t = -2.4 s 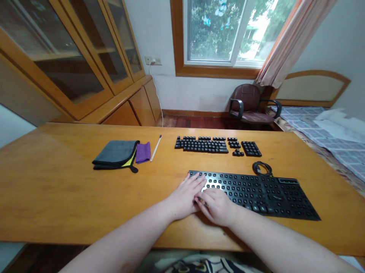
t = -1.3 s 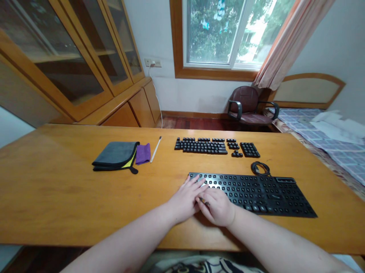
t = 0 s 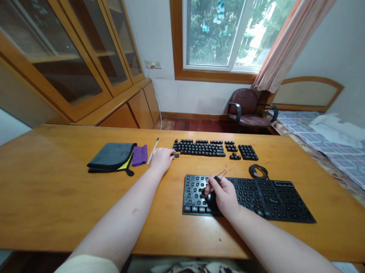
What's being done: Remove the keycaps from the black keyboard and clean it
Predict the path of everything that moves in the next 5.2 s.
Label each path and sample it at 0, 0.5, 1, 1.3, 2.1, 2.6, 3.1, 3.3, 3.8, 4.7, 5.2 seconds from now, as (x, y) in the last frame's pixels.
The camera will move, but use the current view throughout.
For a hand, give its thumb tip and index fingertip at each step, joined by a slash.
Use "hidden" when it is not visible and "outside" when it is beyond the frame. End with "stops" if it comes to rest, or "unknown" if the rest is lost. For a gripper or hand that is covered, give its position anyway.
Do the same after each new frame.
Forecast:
wire keycap puller: (216, 180) (215, 182) (215, 183) (214, 182) (208, 189) (194, 195) (195, 202) (195, 201) (196, 195) (213, 181) (210, 182)
small black keycap: (187, 209) (187, 209) (187, 209) (187, 209) (187, 209) hidden hidden hidden (189, 206) (175, 158) (175, 156)
left hand: (174, 158)/(175, 155) (174, 155)/(175, 153) (176, 155)/(177, 153) (175, 154)/(177, 152) (182, 169)/(183, 158) (190, 217)/(193, 191) (191, 217)/(195, 197) (191, 217)/(196, 196) (192, 213)/(195, 199) (177, 160)/(176, 157) (177, 159)/(174, 156)
right hand: (211, 179)/(208, 184) (209, 181)/(207, 185) (209, 182)/(206, 185) (208, 182)/(206, 186) (202, 189)/(199, 190) (187, 200)/(187, 201) (189, 209)/(185, 210) (189, 206)/(184, 207) (192, 197)/(189, 203) (207, 180)/(203, 182) (204, 182)/(201, 185)

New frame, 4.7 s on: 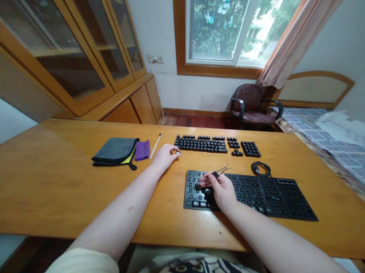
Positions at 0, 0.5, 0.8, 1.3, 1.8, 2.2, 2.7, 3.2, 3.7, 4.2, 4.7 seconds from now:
left hand: (179, 154)/(178, 152) (179, 154)/(176, 151) (179, 153)/(175, 150) (180, 151)/(173, 143) (180, 152)/(174, 144) (180, 152)/(176, 143) (180, 152)/(177, 143) (177, 151)/(176, 146) (175, 152)/(176, 150) (175, 152)/(176, 149) (176, 152)/(175, 146)

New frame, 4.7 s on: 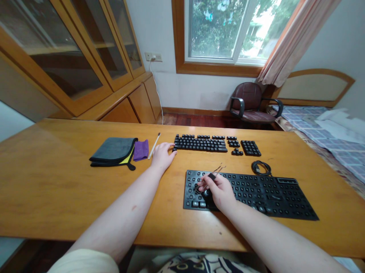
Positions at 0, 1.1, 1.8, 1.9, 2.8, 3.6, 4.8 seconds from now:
wire keycap puller: (211, 177) (211, 177) (211, 177) (211, 176) (211, 177) (211, 177) (195, 205)
left hand: (176, 152)/(175, 145) (178, 152)/(176, 142) (180, 155)/(179, 146) (180, 155)/(179, 146) (177, 154)/(177, 146) (173, 152)/(174, 151) (198, 214)/(208, 179)
right hand: (206, 177)/(203, 180) (205, 177)/(202, 180) (205, 177)/(202, 180) (206, 176)/(202, 180) (205, 177)/(202, 180) (205, 177)/(202, 180) (192, 210)/(190, 208)

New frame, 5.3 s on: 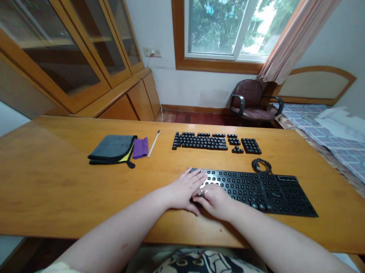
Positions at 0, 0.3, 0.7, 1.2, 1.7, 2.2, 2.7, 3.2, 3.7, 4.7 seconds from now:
wire keycap puller: (201, 194) (206, 182) (216, 171) (218, 168) (216, 170) (216, 170) (215, 170) (213, 173) (214, 171) (215, 174)
small black keycap: hidden (198, 195) (201, 176) (202, 180) (203, 186) (203, 183) (203, 187) (202, 188) (202, 187) (201, 181)
left hand: (201, 215)/(208, 178) (200, 216)/(207, 177) (200, 181)/(204, 170) (201, 183)/(203, 178) (203, 192)/(203, 187) (203, 186)/(201, 181) (203, 191)/(201, 186) (204, 197)/(200, 187) (202, 195)/(200, 184) (202, 187)/(205, 182)
right hand: (195, 199)/(194, 201) (200, 186)/(198, 192) (209, 171)/(204, 175) (212, 168)/(208, 170) (212, 171)/(206, 176) (213, 169)/(207, 175) (210, 171)/(207, 176) (207, 175)/(205, 181) (209, 172)/(205, 177) (207, 175)/(205, 176)

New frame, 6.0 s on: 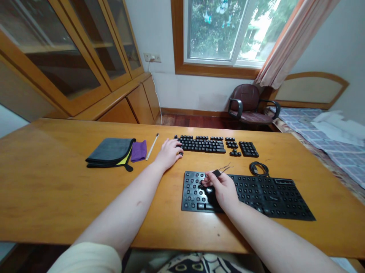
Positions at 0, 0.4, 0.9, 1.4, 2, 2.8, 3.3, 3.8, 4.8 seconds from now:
wire keycap puller: (216, 174) (215, 173) (215, 174) (233, 149) (230, 150) (270, 140) (239, 153) (238, 154) (249, 151)
left hand: (182, 153)/(183, 152) (180, 153)/(181, 151) (179, 152)/(180, 148) (179, 153)/(179, 150) (180, 153)/(179, 151) (182, 151)/(183, 148) (195, 170)/(198, 170) stops
right hand: (210, 172)/(207, 175) (208, 173)/(206, 176) (210, 173)/(206, 176) (228, 145)/(231, 150) (226, 146)/(227, 151) (264, 140)/(257, 142) (236, 155)/(235, 160) (235, 157)/(235, 162) (244, 151)/(243, 157)

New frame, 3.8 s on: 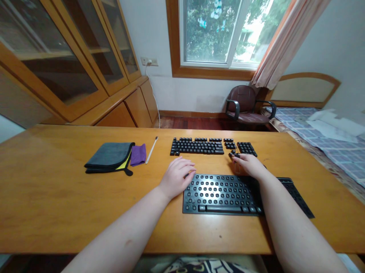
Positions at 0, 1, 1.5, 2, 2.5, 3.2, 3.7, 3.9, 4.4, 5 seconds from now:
wire keycap puller: (236, 155) (246, 152) (208, 189) (205, 199) (208, 194) (217, 175) (217, 178) (215, 179) (215, 179) (215, 183)
small black keycap: (202, 208) (202, 208) (202, 208) hidden hidden (202, 178) (202, 179) (201, 181) (199, 181) (190, 161)
left hand: (194, 172)/(196, 172) (193, 172)/(195, 172) (208, 229)/(214, 185) (203, 218)/(210, 179) (206, 212)/(213, 181) (204, 185)/(204, 174) (205, 185)/(207, 177) (205, 186)/(208, 178) (203, 185)/(207, 176) (191, 161)/(191, 156)
right hand: (233, 158)/(234, 163) (242, 152)/(241, 158) (205, 196)/(201, 198) (201, 209)/(197, 208) (201, 200)/(199, 203) (209, 176)/(206, 175) (209, 179)/(206, 178) (208, 181)/(205, 179) (207, 182)/(204, 181) (206, 184)/(203, 183)

